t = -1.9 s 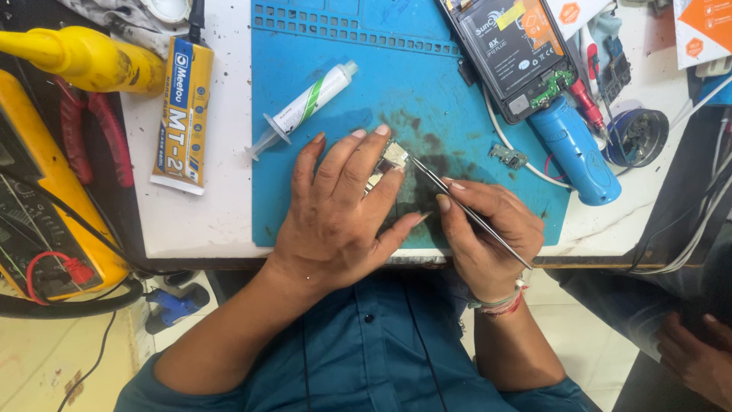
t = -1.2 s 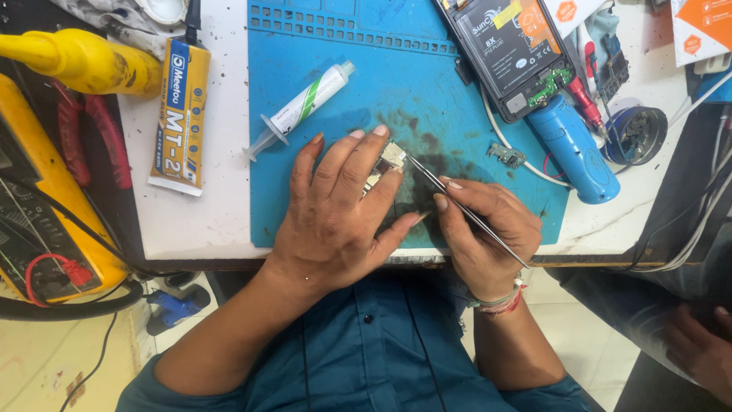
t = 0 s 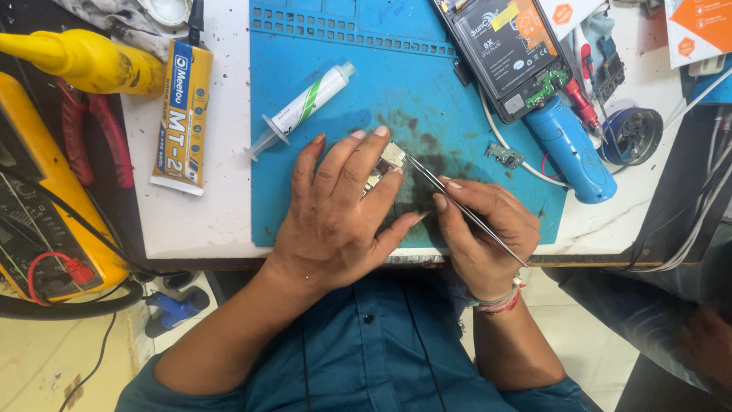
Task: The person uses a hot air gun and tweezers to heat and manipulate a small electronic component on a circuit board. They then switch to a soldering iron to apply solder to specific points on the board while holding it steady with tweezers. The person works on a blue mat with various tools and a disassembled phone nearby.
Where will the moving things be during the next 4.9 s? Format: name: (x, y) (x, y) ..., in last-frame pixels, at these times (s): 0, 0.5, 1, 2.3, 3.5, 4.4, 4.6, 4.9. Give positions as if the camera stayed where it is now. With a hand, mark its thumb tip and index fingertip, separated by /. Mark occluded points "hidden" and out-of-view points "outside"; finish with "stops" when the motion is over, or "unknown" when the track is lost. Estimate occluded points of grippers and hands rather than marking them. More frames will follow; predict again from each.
metal tweezers: (467, 212) (470, 207) (481, 236) hidden (491, 217) (470, 215) stops
black and yellow hot air gun: hidden hidden hidden (226, 297) (184, 396) (291, 141) (292, 144) (295, 145)
left hand: (413, 217)/(391, 177) (391, 246)/(379, 216) outside outside/(85, 393) (267, 386)/(227, 375) (411, 88)/(365, 138) (410, 101)/(368, 134) (416, 100)/(362, 149)
right hand: (440, 195)/(449, 183) (444, 192)/(455, 178) (460, 212)/(462, 201) (360, 293)/(380, 312) (493, 212)/(481, 171) (442, 197)/(455, 181) stops

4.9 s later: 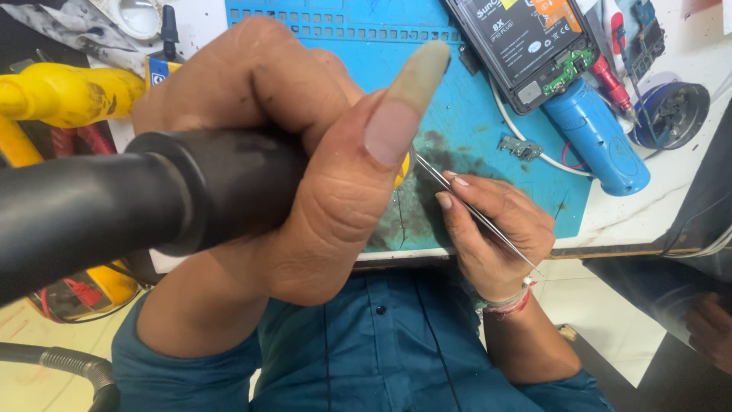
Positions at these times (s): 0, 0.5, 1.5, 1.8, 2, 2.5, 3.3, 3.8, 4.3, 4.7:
left hand: (389, 121)/(334, 178) (393, 121)/(336, 177) (392, 116)/(340, 172) (394, 110)/(340, 171) (398, 112)/(345, 173) (394, 115)/(340, 176) (399, 114)/(344, 174) (396, 108)/(342, 170) (399, 115)/(345, 174) (398, 116)/(346, 175)

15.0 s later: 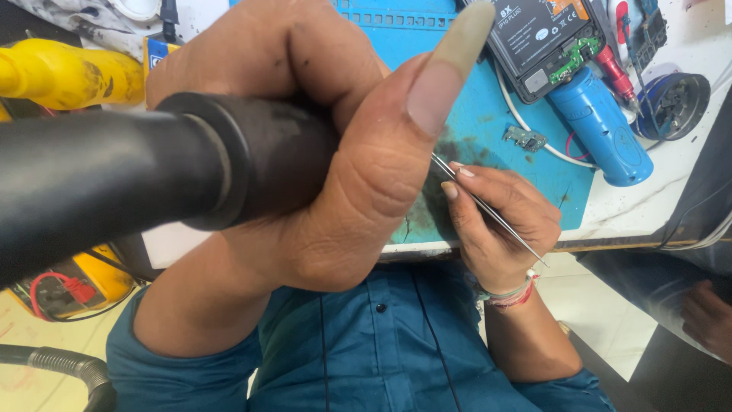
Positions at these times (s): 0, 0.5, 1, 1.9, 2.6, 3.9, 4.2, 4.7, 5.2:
metal tweezers: (486, 208) (486, 208) (486, 208) (486, 208) (489, 206) (501, 206) (498, 204) (501, 207) (515, 209)
black and yellow hot air gun: (284, 158) (295, 160) (293, 158) (285, 164) (262, 169) hidden outside hidden hidden
left hand: (415, 86)/(360, 146) (422, 84)/(369, 146) (418, 90)/(367, 146) (416, 91)/(362, 147) (406, 91)/(351, 142) outside outside outside (355, 233)/(395, 154)

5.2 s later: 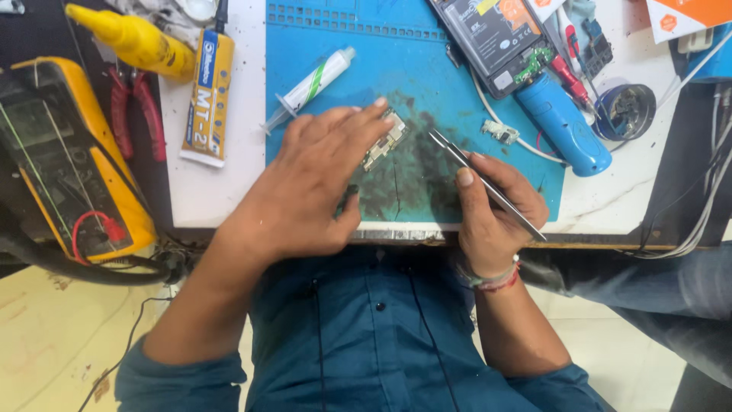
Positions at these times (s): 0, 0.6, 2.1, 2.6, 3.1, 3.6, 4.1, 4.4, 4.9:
metal tweezers: (488, 185) (479, 181) (460, 188) (459, 189) (461, 189) (459, 187) stops
small shielded phone circuit board: (383, 140) (386, 176) (390, 186) (390, 187) (391, 186) (389, 186) (390, 184) stops
left hand: (350, 195)/(382, 117) (401, 196)/(378, 126) (395, 199)/(383, 152) (396, 200)/(383, 151) (396, 201)/(383, 153) (395, 200)/(383, 153) (396, 199)/(382, 152) (395, 200)/(381, 153) (395, 193)/(382, 149)
right hand: (466, 170)/(476, 158) (456, 174)/(465, 156) (434, 178)/(442, 163) (432, 178)/(440, 163) (434, 178)/(442, 163) (431, 177)/(440, 162) (431, 177)/(440, 162) (431, 176)/(440, 161) (436, 173)/(444, 157)

